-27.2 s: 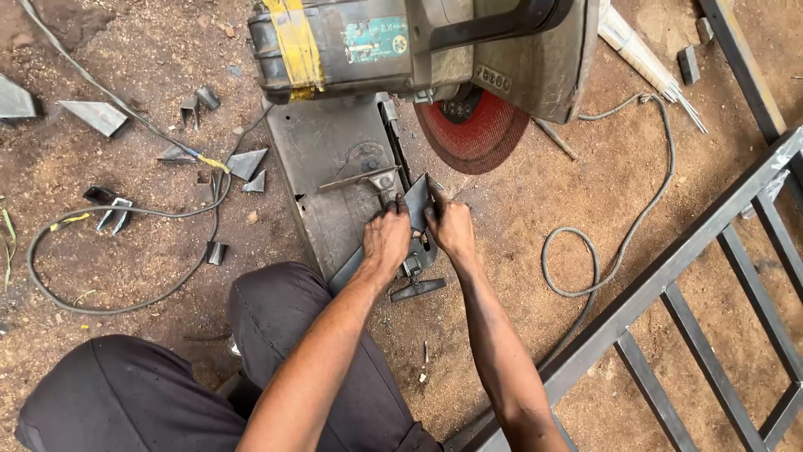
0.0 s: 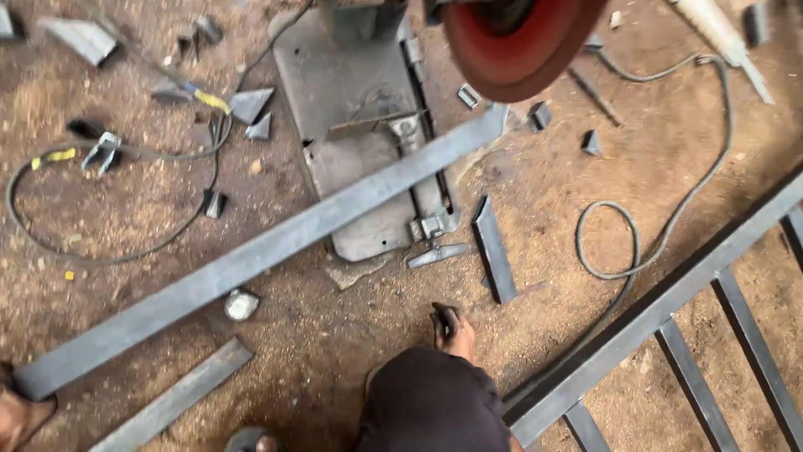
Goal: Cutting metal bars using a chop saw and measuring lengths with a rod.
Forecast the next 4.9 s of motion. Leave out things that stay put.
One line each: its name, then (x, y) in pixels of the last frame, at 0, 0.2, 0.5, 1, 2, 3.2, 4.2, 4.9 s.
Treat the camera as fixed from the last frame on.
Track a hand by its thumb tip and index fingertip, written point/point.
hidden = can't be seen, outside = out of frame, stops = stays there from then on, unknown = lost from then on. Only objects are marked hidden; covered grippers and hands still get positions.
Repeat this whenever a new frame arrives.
long grey metal bar with mitred end: hidden (247, 228) (176, 271) (294, 205) stops
small silver tape measure: (241, 305) (241, 305) (241, 305) (255, 331) (238, 241) (225, 251) (188, 267) (219, 257)
short mitred metal tube piece: (494, 251) (494, 251) (494, 251) (494, 251) (494, 251) (494, 251) (496, 225) (542, 239)
small dark flat angle plate: hidden hidden hidden hidden hidden (514, 196) (490, 270) (495, 310)
right hand: (437, 320)/(437, 307) (421, 310)/(422, 294) (315, 328)/(305, 299) (279, 346)/(265, 323) (530, 146)/(529, 138) (485, 181)/(480, 191) (508, 261)/(522, 235) (504, 307)/(508, 309)

